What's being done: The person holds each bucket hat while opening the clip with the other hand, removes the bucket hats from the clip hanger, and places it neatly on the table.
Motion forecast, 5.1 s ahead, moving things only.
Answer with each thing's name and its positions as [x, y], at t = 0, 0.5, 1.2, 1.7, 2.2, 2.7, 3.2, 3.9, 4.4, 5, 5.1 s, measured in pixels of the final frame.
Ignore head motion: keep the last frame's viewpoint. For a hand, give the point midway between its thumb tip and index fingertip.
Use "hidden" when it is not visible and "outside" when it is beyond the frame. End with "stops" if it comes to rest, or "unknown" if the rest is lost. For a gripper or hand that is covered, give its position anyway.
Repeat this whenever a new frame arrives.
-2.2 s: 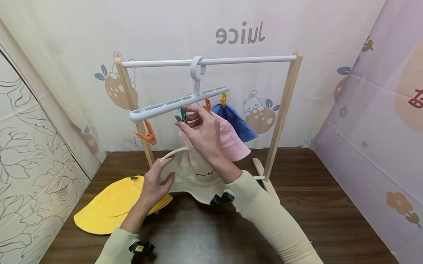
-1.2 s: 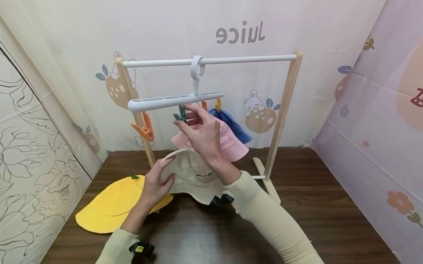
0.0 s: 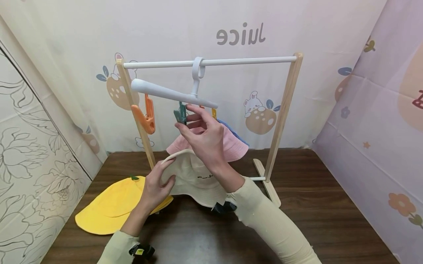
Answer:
cream bucket hat: [194, 177] [196, 177] [198, 176] [198, 176] [198, 177] [198, 179] [195, 181] [192, 190] [187, 195] [184, 197] [183, 198]
white clip hanger: [184, 97] [187, 96] [200, 89] [213, 93] [218, 92] stops
left hand: [180, 168] [180, 168] [178, 167] [177, 166] [177, 167] [177, 168] [173, 170] [168, 177] [164, 182] [161, 184] [161, 185]
right hand: [187, 115] [193, 116] [211, 119] [222, 119] [227, 122] [232, 127] [235, 136] [240, 146] [246, 150] stops

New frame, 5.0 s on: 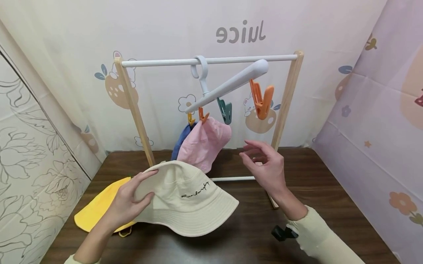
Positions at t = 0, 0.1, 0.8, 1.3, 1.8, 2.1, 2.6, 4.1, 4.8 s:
cream bucket hat: [184, 197] [183, 197] [181, 202] [176, 204] [175, 206] [176, 208] stops
left hand: [160, 184] [160, 185] [160, 189] [163, 191] [165, 193] [167, 194] [167, 194] [165, 191] [167, 182]
right hand: [250, 149] [249, 149] [246, 149] [245, 148] [246, 147] [246, 147] [245, 146] [242, 143] [241, 140]

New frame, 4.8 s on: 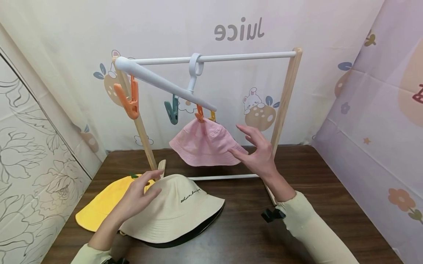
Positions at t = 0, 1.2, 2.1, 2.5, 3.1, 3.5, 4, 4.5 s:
left hand: [167, 181] [174, 165] [177, 155] [179, 152] [185, 149] [186, 144] [188, 139] [191, 133]
right hand: [240, 138] [234, 136] [228, 138] [225, 139] [223, 141] [221, 142] stops

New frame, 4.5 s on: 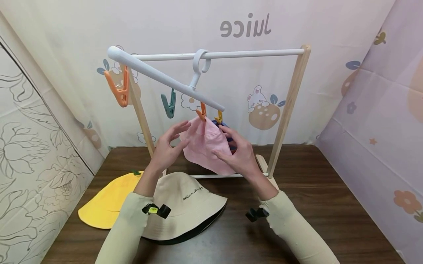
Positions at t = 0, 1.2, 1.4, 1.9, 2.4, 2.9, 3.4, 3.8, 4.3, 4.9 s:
left hand: [195, 131] [199, 114] [202, 112] [203, 110] stops

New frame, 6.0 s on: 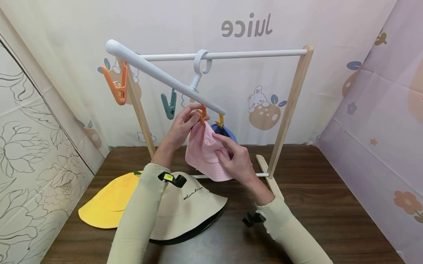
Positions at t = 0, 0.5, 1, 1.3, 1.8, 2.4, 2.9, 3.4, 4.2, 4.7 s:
pink bucket hat: [207, 151] [207, 152] [208, 152] [208, 153] [209, 155] [209, 156] [209, 156] [211, 158] [215, 165] [220, 171]
right hand: [221, 144] [222, 144] [223, 145] [223, 147] [223, 148] [222, 149] [223, 150] [226, 152] [232, 157] [238, 162]

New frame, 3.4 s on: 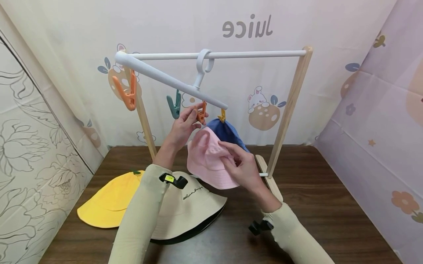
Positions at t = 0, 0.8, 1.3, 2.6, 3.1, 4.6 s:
pink bucket hat: [211, 158] [215, 164] [220, 170] [229, 184] [231, 193] [232, 200]
left hand: [207, 106] [208, 111] [209, 117] [205, 130] [204, 134] [196, 141]
right hand: [226, 151] [232, 156] [238, 162] [248, 174] [249, 183] [253, 186]

